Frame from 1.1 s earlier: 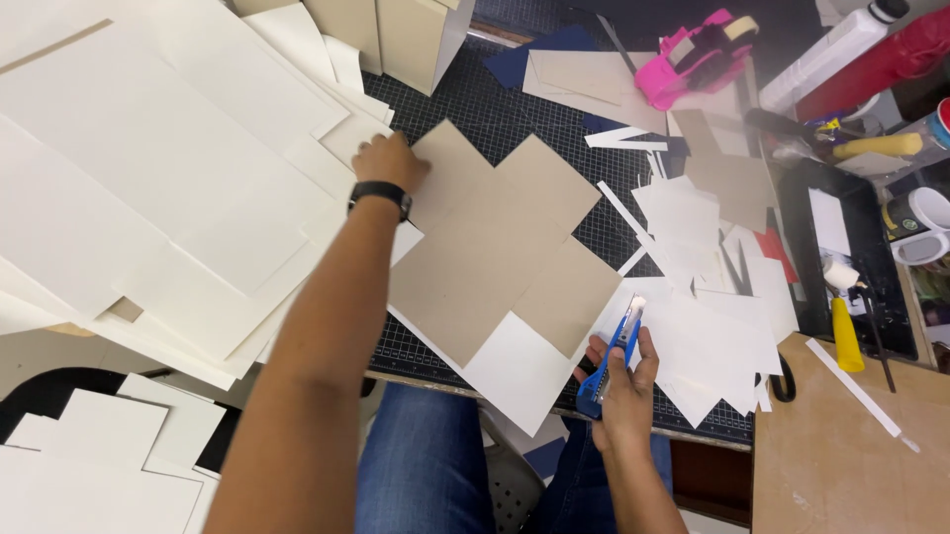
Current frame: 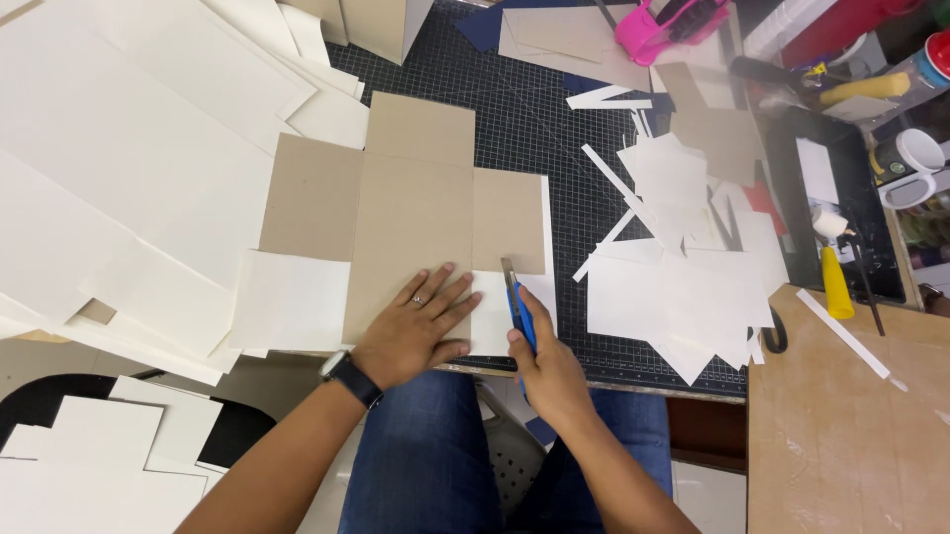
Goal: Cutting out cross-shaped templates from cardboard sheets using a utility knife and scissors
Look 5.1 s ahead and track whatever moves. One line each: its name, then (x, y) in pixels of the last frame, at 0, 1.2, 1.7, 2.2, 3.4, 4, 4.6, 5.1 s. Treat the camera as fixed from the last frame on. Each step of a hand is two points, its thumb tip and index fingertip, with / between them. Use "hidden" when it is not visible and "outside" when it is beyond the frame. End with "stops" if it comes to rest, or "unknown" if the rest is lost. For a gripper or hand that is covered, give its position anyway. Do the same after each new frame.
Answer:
cross-shaped brown cardboard template: (416, 220) (421, 198) (420, 197) (418, 196) (416, 197) (407, 200) (396, 240) (397, 241)
blue utility knife: (520, 309) (499, 282) (503, 299) (511, 338) (604, 321) (619, 295) (589, 253) (547, 222)
square white paper offcut: (505, 314) (530, 271) (530, 271) (530, 271) (583, 266) (654, 264) hidden hidden
thin white paper edge strip: (546, 223) (543, 186) (543, 186) (543, 186) (550, 182) (556, 179) (556, 230) (552, 224)
left hand: (473, 350)/(479, 297) (482, 278)/(479, 257) (480, 277)/(477, 257) (476, 277)/(473, 258) (500, 232)/(506, 223) (521, 175)/(506, 139) (516, 224)/(514, 202) (511, 227)/(515, 202)
right hand: (516, 333)/(525, 293) (499, 310)/(500, 266) (506, 327)/(502, 290) (514, 368)/(509, 324) (597, 348)/(600, 303) (618, 320)/(621, 283) (583, 272)/(592, 237) (541, 236)/(546, 201)

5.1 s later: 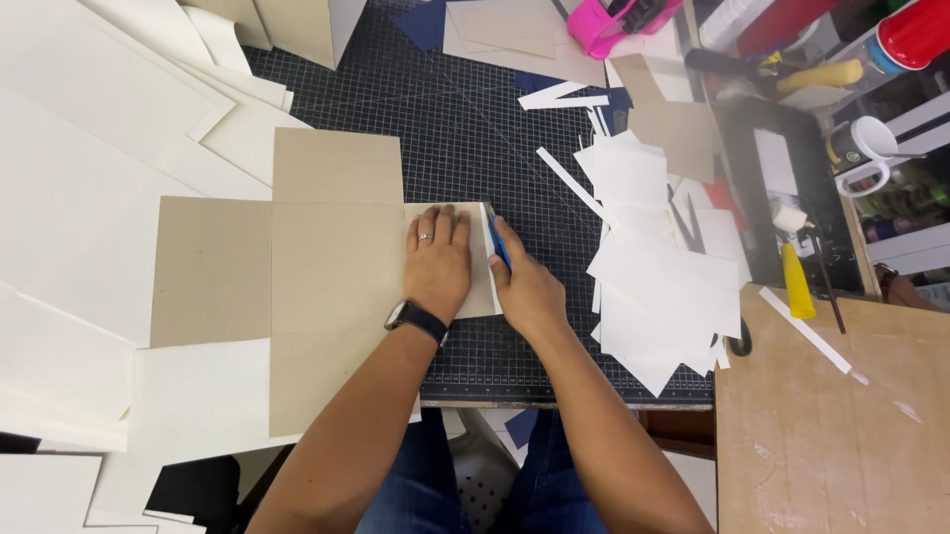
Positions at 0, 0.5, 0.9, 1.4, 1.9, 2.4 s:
blue utility knife: (497, 242) (491, 244) (496, 260) (502, 304) (508, 342) (514, 372)
left hand: (463, 244)/(466, 216) (474, 266)/(468, 234) stops
right hand: (491, 258)/(496, 218) (490, 266)/(491, 228) (494, 284)/(493, 249) (503, 332)/(500, 295) (507, 377)/(506, 335) (511, 405)/(514, 354)

